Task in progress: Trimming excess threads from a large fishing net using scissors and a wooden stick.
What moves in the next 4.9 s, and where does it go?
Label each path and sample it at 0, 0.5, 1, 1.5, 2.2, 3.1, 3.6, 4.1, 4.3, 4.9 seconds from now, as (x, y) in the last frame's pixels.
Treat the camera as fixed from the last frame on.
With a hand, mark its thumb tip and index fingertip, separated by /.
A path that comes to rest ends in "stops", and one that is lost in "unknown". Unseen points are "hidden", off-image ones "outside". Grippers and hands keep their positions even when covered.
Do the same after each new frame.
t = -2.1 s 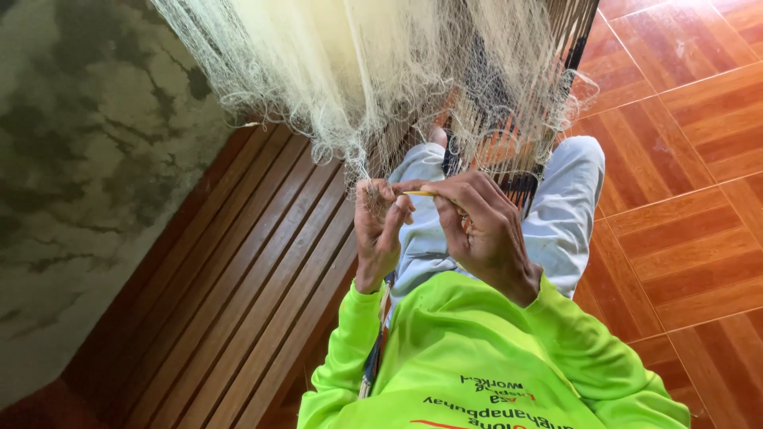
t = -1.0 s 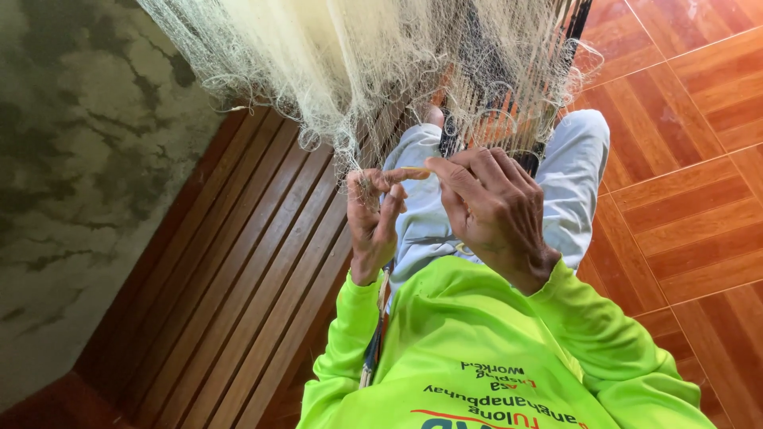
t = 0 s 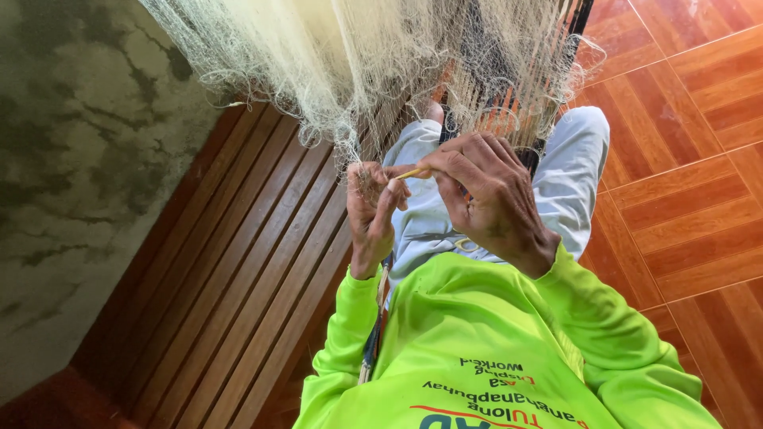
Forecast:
yellow netting needle stick: (415, 173) (410, 204) (539, 223) (497, 233) (481, 215) (466, 175) stops
large white fishing net: (354, 63) (355, 56) (354, 63) (359, 64) (354, 59) (348, 32) (363, 72) (365, 78) stops
left hand: (394, 182)/(387, 178) (395, 188)/(397, 183) (381, 182)/(411, 181) (385, 182)/(406, 179) (374, 184)/(419, 184) (396, 178)/(404, 175) (383, 174)/(391, 171) (381, 177)/(388, 171) (386, 175)/(390, 170) (397, 173)/(406, 166)
right hand: (437, 167)/(424, 169) (401, 198)/(390, 188) (568, 246)/(553, 222) (505, 214)/(480, 207) (452, 213)/(445, 206) (432, 176)/(424, 156) (433, 169)/(433, 168) stops

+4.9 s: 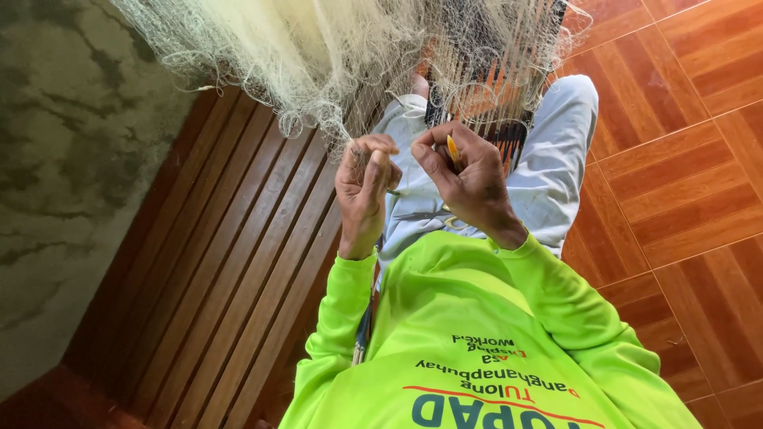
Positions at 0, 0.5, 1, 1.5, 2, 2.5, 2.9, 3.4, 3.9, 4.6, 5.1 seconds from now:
yellow netting needle stick: (454, 153) (451, 156) (453, 153) (455, 157) (457, 177) (460, 201) (440, 233) (433, 238) (427, 245) (414, 238) (423, 173)
large white fishing net: (340, 54) (339, 49) (342, 50) (339, 51) (334, 52) (338, 53) (341, 55) (343, 54) (343, 53) (339, 38) (336, 42)
left hand: (379, 152)/(388, 144) (374, 156)/(381, 153) (378, 160)/(385, 155) (376, 160)/(380, 160) (378, 163)/(385, 164) (379, 166)/(380, 170) (392, 163)/(382, 171) (390, 158)/(385, 176) (390, 159)/(385, 177) (397, 168)/(383, 169) (391, 172)/(380, 174)
right hand: (420, 152)/(417, 150) (417, 156)/(415, 154) (420, 153)/(417, 150) (423, 154)/(421, 149) (419, 171)/(415, 160) (425, 191)/(415, 180) (428, 224)/(402, 215) (423, 230)/(398, 223) (421, 232)/(392, 230) (417, 228)/(390, 220) (442, 179)/(433, 170)

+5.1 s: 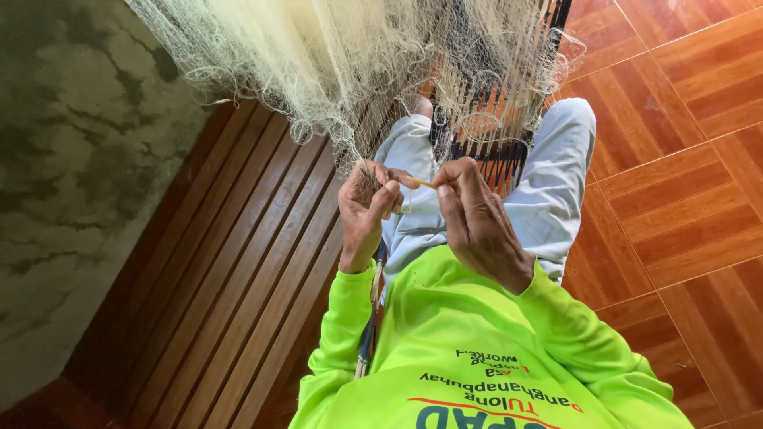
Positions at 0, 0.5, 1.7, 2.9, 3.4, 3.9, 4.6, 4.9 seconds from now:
yellow netting needle stick: (427, 185) (408, 177) (421, 300) (394, 302) (421, 277) (394, 313) (409, 259) (409, 249)
left hand: (396, 183)/(385, 185) (390, 184)/(387, 185) (393, 177)/(395, 184) (380, 179)/(382, 180) (376, 178)/(382, 178) (399, 194)/(382, 181) (372, 174)/(380, 180) (373, 176)/(380, 183)
right hand: (445, 191)/(436, 183) (426, 182)/(416, 175) (404, 289)/(402, 287) (394, 307)/(391, 300) (413, 257)/(401, 239) (384, 293)/(372, 274) (406, 230)/(397, 220) (406, 221)/(399, 210)

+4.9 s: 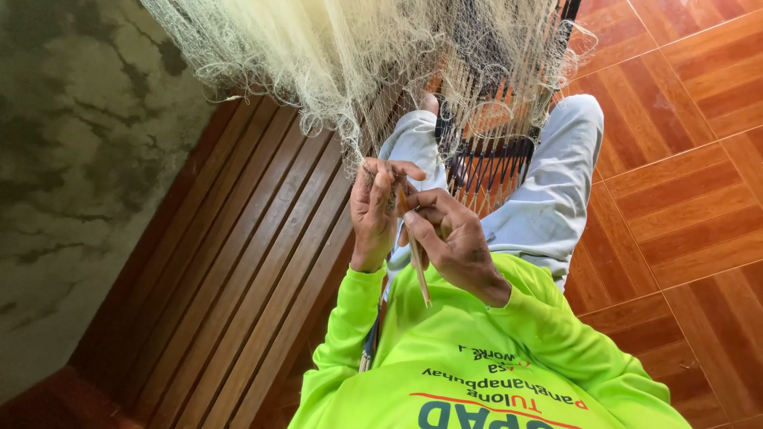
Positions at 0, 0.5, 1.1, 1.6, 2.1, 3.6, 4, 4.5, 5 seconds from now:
yellow netting needle stick: (414, 245) (424, 214) (445, 213) (470, 212) (506, 229) (493, 240) (488, 249) (482, 256) (479, 257)
large white fishing net: (351, 58) (351, 60) (351, 58) (354, 58) (356, 63) (350, 63) (348, 61) (341, 45) (335, 11)
left hand: (378, 173)/(385, 179) (382, 177)/(388, 177) (405, 186)/(391, 182) (391, 189)/(388, 181) (384, 179)/(385, 183) (383, 172)/(377, 185) (386, 171)/(377, 185) stops
right hand: (411, 218)/(404, 207) (426, 200)/(416, 189) (445, 197)/(433, 179) (487, 204)/(463, 193) (539, 267)/(534, 244) (459, 235)/(452, 232) (455, 240)/(447, 243) (454, 246)/(444, 245) (454, 247)/(444, 247)

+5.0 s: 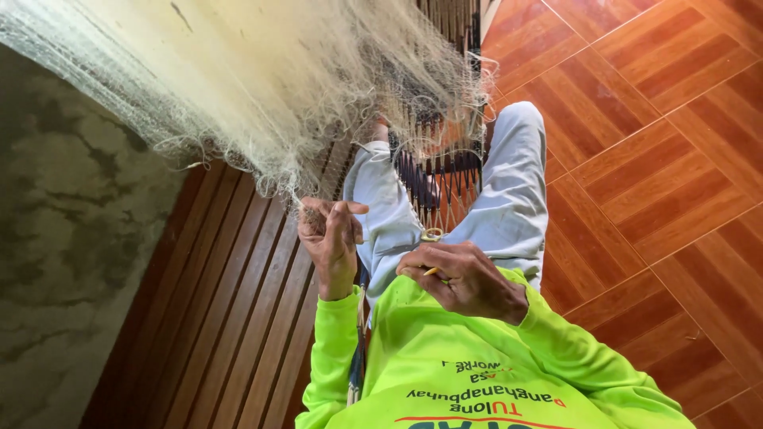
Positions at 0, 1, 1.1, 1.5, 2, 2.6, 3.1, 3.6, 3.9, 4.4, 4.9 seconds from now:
yellow netting needle stick: (432, 272) (413, 204) (419, 192) (423, 224) (417, 223) (409, 220) (404, 227) (403, 220) (434, 227) (457, 231) (405, 250)
large white fishing net: (256, 77) (283, 60) (273, 73) (272, 125) (282, 134) (281, 136) (287, 146) (285, 138) (286, 141) (284, 139) (274, 132)
left hand: (338, 204)/(330, 217) (335, 192)/(324, 199) (330, 193)/(323, 200) (296, 221)/(313, 222) (308, 217)/(326, 219) (305, 218)/(323, 224) (314, 232)/(326, 234) (316, 238)/(315, 235) (316, 240)/(311, 236) (323, 243)/(310, 240) (320, 236)/(300, 240)
right hand: (407, 266)/(398, 269) (381, 188)/(386, 196) (389, 188)/(389, 197) (397, 202)/(389, 207) (395, 202)/(385, 210) (384, 205)/(377, 213) (379, 209)/(373, 218) (382, 208)/(370, 213) (410, 233)/(404, 242) (452, 233)/(419, 211) (427, 258)/(413, 267)

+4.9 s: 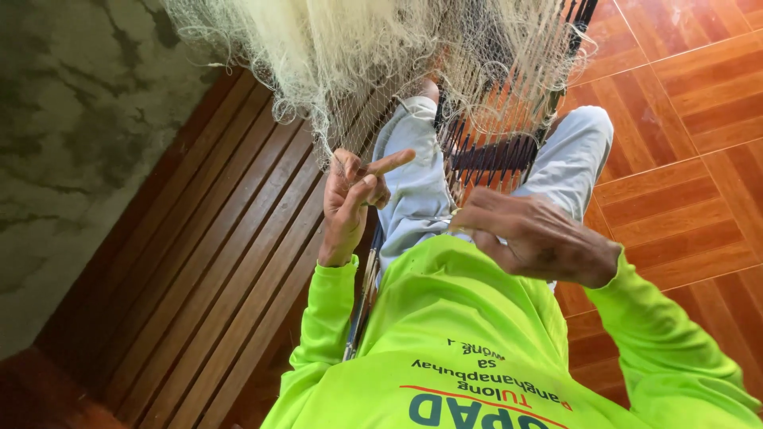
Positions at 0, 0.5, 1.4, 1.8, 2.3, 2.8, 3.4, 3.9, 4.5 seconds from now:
yellow netting needle stick: (458, 213) (430, 170) (433, 162) (420, 187) (411, 200) (342, 338) hidden hidden (455, 147)
large white fishing net: (355, 52) (357, 39) (357, 45) (357, 42) (360, 33) (360, 31) stops
left hand: (370, 177)/(349, 175) (375, 175)/(356, 178) (381, 177)/(362, 180) (390, 183)/(375, 183) (388, 183)/(369, 185) (411, 195)/(368, 181) (407, 185)/(365, 179) (381, 169)/(353, 180) (390, 174)/(371, 184)
right hand: (479, 226)/(460, 233) (459, 172)/(440, 168) (445, 163)/(425, 163) (422, 195)/(401, 193) (384, 252)/(369, 259) (338, 318)/(331, 343) (307, 406)/(275, 411) (383, 326)/(359, 323) (447, 149)/(431, 146)

